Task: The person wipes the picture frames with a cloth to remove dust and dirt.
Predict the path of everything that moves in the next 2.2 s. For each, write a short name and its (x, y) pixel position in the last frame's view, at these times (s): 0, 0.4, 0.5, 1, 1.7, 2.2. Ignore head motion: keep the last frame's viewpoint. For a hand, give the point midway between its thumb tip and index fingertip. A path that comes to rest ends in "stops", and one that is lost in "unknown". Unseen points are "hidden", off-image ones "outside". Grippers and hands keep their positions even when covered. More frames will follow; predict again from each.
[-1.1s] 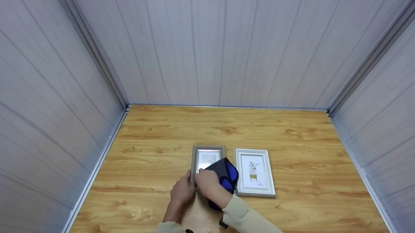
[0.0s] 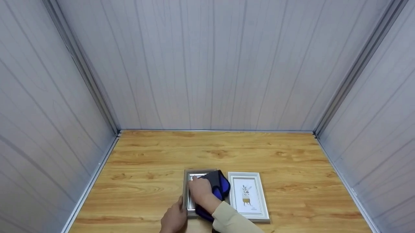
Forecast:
dark gray and blue cloth: (216, 188) (216, 185) (217, 189) (218, 188) (223, 200) (228, 187)
right hand: (191, 187) (192, 184) (192, 191) (192, 185) (197, 206) (204, 180)

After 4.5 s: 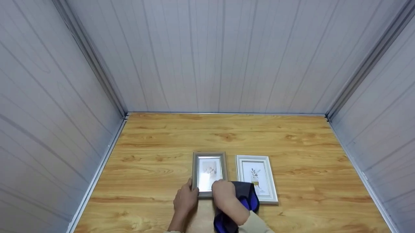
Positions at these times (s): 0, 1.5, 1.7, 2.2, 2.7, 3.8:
dark gray and blue cloth: hidden (222, 172) (221, 168) (242, 188) (226, 173) hidden

